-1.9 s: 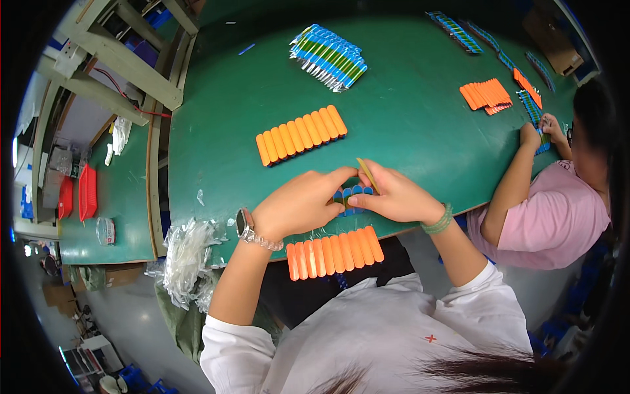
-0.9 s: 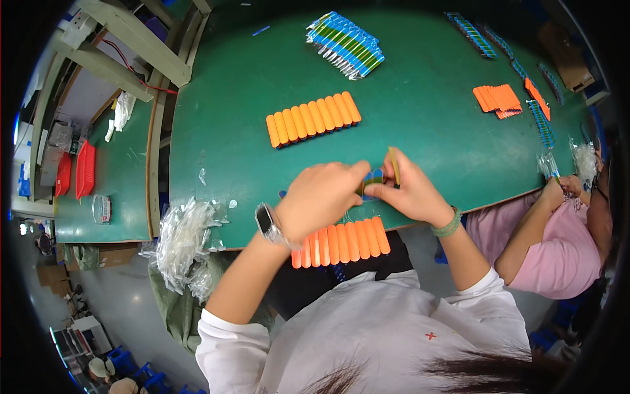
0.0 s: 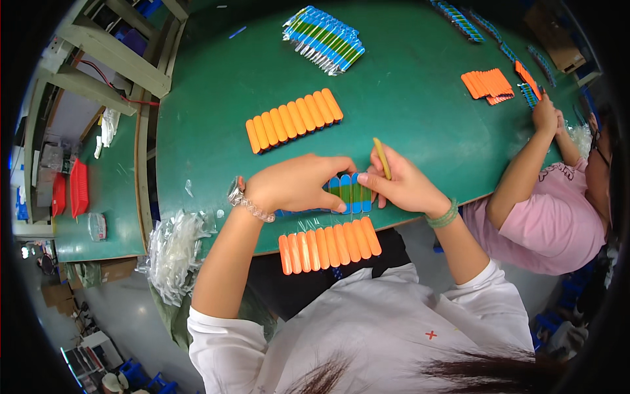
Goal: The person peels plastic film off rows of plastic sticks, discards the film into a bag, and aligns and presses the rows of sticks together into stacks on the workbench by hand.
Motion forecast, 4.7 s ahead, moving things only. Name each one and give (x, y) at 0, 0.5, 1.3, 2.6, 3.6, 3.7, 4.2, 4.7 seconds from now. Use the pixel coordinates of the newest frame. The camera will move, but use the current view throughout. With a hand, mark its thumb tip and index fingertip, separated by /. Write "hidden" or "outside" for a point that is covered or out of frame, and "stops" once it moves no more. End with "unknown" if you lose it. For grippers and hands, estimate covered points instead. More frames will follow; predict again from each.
row of blue-green sticks with orange backs: (337, 195) (336, 195) (339, 194) (324, 193) (319, 195) (316, 199) (328, 254) (326, 245)
single yellow and blue stick: (382, 160) (381, 154) (386, 149) (385, 151) (368, 189) (367, 210) (391, 276) (416, 232)
left hand: (344, 200)/(353, 172) (329, 208)/(346, 175) (327, 193)/(346, 170) (304, 213)/(315, 180) (285, 224)/(288, 208) (284, 224)/(288, 216) (296, 279)/(295, 277) (281, 260)/(257, 227)
right hand: (358, 182)/(371, 171) (360, 174)/(374, 166) (359, 167)/(380, 159) (359, 169)/(378, 163) (360, 195)/(355, 176) (359, 204)/(345, 187) (380, 260)/(387, 256) (373, 242)/(402, 237)

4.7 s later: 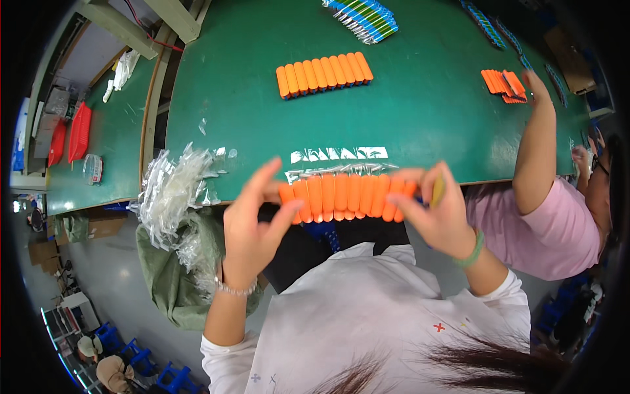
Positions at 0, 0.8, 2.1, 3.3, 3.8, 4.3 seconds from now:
row of blue-green sticks with orange backs: (346, 193) (325, 75) stops
row of blue-green sticks with orange backs: (344, 216) (344, 216) (344, 216) (353, 206) (350, 205) (351, 199)
single yellow and blue stick: (436, 192) (375, 48) hidden hidden hidden hidden
clear plastic film strip: (340, 156) (340, 156) (196, 165) hidden hidden hidden
left hand: (294, 205)/(277, 162) (284, 71)/(277, 58) (198, 180)/(166, 150) (307, 233)/(308, 218) (311, 229)/(313, 215) (310, 237)/(312, 223)
right hand: (392, 198)/(423, 195) (352, 55)/(361, 50) (336, 96)/(351, 114) (253, 162)/(276, 178) (270, 158)/(296, 172) (264, 156)/(291, 168)

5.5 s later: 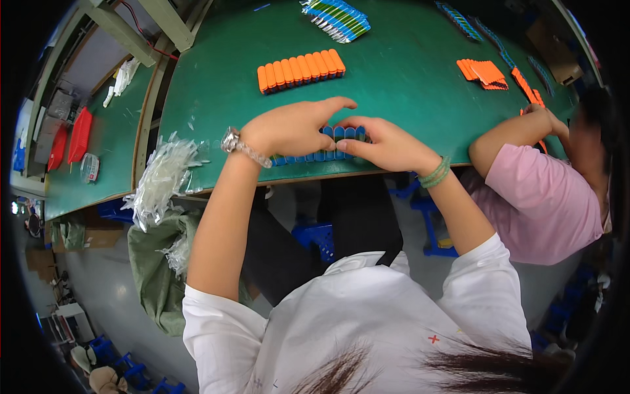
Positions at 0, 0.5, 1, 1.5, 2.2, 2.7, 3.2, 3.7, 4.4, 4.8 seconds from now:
row of blue-green sticks with orange backs: (320, 150) (321, 151) (349, 137) (331, 149) (320, 146) (316, 146) stops
left hand: (332, 145)/(350, 105) (332, 152)/(347, 115) (341, 148)/(363, 110) (341, 154)/(363, 111) (323, 160)/(346, 122) (304, 163)/(324, 128) (300, 166)/(322, 129) (301, 150)/(318, 123) (295, 151)/(300, 124) (284, 147)/(292, 130)
right hand: (341, 148)/(338, 136) (345, 150)/(338, 134) (352, 146)/(356, 136) (352, 136)/(350, 139) (354, 134)/(352, 134) (357, 135)/(354, 135) (356, 137)/(353, 137) (357, 133)/(355, 133) (359, 134)/(358, 134) (356, 143)/(344, 120)

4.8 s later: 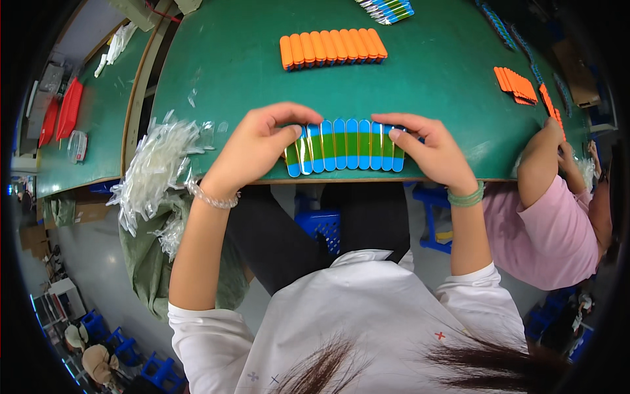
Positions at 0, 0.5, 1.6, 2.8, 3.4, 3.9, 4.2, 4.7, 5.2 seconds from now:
row of blue-green sticks with orange backs: (345, 145) (343, 155) (334, 97) (334, 50) (324, 47) stops
single yellow and blue stick: hidden hidden hidden (395, 46) (408, 60) (400, 61) hidden hidden hidden
bunch of clear plastic film scraps: (157, 165) (157, 165) (157, 165) (157, 165) (157, 165) (177, 151) (158, 166) (158, 167) (212, 122)
clear plastic film strip: hidden hidden (346, 163) (343, 164) (370, 153) hidden hidden hidden hidden
left hand: (305, 137)/(316, 116) (302, 171)/(314, 151) (277, 89)/(265, 60) (373, 189)/(386, 160) (361, 161)/(358, 158) (180, 159)/(169, 137) (120, 214)/(85, 212) (147, 182)/(139, 182) (247, 147)/(245, 118)
right hand: (390, 141)/(377, 112) (380, 173)/(378, 150) (382, 69)/(382, 70) (372, 70)/(367, 35) (369, 30)/(367, 13) (363, 26)/(351, 23) (351, 39)/(343, 38) (341, 51)/(336, 50) (347, 44)/(340, 43)

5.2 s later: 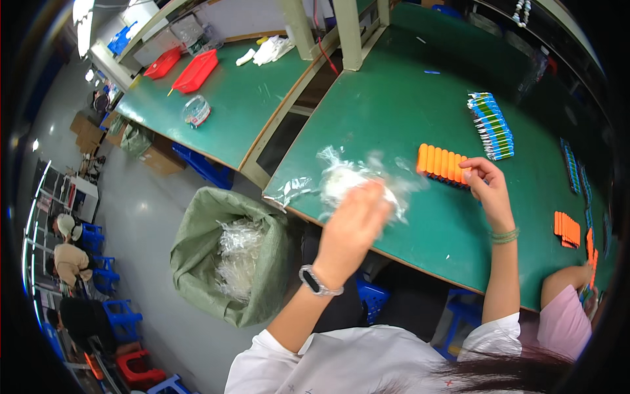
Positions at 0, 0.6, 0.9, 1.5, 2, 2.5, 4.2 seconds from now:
single yellow and blue stick: hidden (482, 203) hidden hidden hidden hidden (536, 286)
bunch of clear plastic film scraps: (359, 185) (210, 237) (241, 256) (241, 247) (242, 242) stops
left hand: (374, 217)/(386, 197) (200, 249)/(169, 246) (237, 274)/(215, 268) (200, 250)/(183, 241) (245, 266)/(235, 256) (223, 251)/(209, 248) outside
right hand: (466, 172)/(461, 168) (477, 171)/(471, 168) (474, 172)/(470, 170) (483, 177)/(479, 176) (490, 180)/(486, 176) (480, 185)/(477, 183) (532, 338)/(542, 324)

